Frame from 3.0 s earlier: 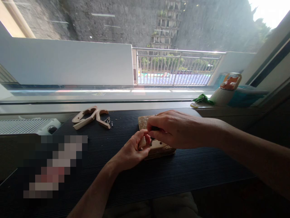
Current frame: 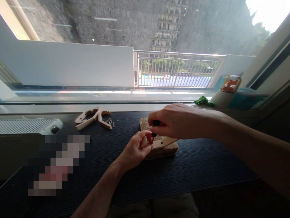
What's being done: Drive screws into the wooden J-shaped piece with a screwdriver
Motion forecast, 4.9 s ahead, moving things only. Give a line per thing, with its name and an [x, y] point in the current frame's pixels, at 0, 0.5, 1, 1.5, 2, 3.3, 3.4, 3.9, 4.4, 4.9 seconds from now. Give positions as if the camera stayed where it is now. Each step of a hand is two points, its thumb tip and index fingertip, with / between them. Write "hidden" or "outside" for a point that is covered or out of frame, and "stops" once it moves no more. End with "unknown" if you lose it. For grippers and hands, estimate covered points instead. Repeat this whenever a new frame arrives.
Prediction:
black and red screwdriver: [155, 125] [156, 125] [156, 125] [154, 125] [155, 124] [153, 111] stops
wooden J-shaped piece: [158, 144] [157, 144] [158, 144] [157, 144] [158, 144] [157, 131] stops
left hand: [152, 146]/[153, 142] [152, 146]/[152, 141] [152, 146]/[153, 140] [150, 146]/[153, 141] [151, 146]/[154, 140] [154, 134]/[155, 126] [153, 134]/[155, 127] [154, 134]/[154, 125] [154, 134]/[155, 127] [153, 132]/[153, 129]
right hand: [153, 129]/[158, 131] [153, 128]/[155, 130] [155, 128]/[156, 131] [154, 128]/[157, 130] [154, 126]/[155, 127] [149, 110]/[148, 110] [149, 110]/[147, 110] [153, 115]/[147, 110] stops

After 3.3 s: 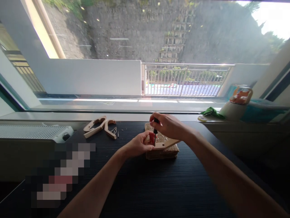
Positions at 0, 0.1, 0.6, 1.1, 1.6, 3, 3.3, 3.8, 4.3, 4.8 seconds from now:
right hand: [152, 124]/[151, 123] [152, 124]/[150, 123] [156, 129]/[150, 123] [156, 128]/[152, 123] [155, 127]/[150, 123] [157, 125]/[149, 121] stops

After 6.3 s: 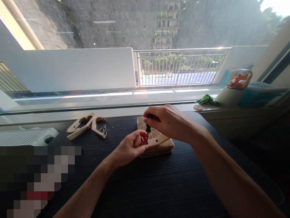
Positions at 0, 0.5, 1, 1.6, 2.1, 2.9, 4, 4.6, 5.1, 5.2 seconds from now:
right hand: [147, 120]/[146, 121] [145, 121]/[145, 121] [144, 122]/[146, 123] [145, 123]/[146, 123] [142, 124]/[145, 124] [144, 122]/[146, 120] [144, 122]/[145, 122] [142, 123]/[141, 123] [144, 122]/[145, 122] [145, 125]/[142, 126]

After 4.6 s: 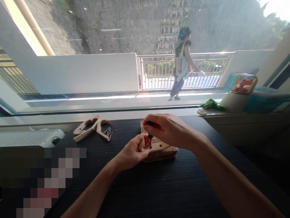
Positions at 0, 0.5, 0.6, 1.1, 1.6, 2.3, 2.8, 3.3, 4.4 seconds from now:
right hand: [147, 128]/[146, 128] [149, 127]/[149, 127] [150, 130]/[146, 130] [151, 125]/[149, 123] [150, 131]/[146, 130] [150, 129]/[151, 129] [150, 129]/[151, 130] [147, 130]/[148, 129] [148, 132]/[148, 130]

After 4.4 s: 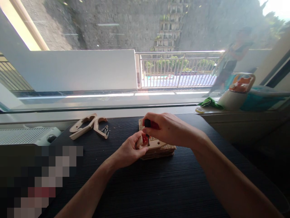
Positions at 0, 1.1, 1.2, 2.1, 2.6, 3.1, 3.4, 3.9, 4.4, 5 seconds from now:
right hand: [146, 130]/[146, 127] [146, 131]/[149, 132] [146, 128]/[151, 130] [148, 125]/[150, 125] [148, 126]/[151, 124] [149, 125]/[150, 124] [146, 129]/[148, 131] [146, 127]/[146, 126] [147, 123]/[146, 120] [147, 127]/[150, 126]

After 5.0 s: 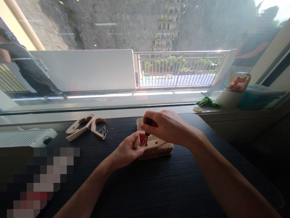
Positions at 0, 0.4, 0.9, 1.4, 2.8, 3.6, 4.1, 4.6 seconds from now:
right hand: [144, 127]/[147, 126] [144, 123]/[147, 125] [142, 125]/[145, 125] [144, 130]/[142, 130] [143, 125]/[150, 125] [144, 126]/[144, 125] [144, 128]/[147, 130] [143, 128]/[146, 128]

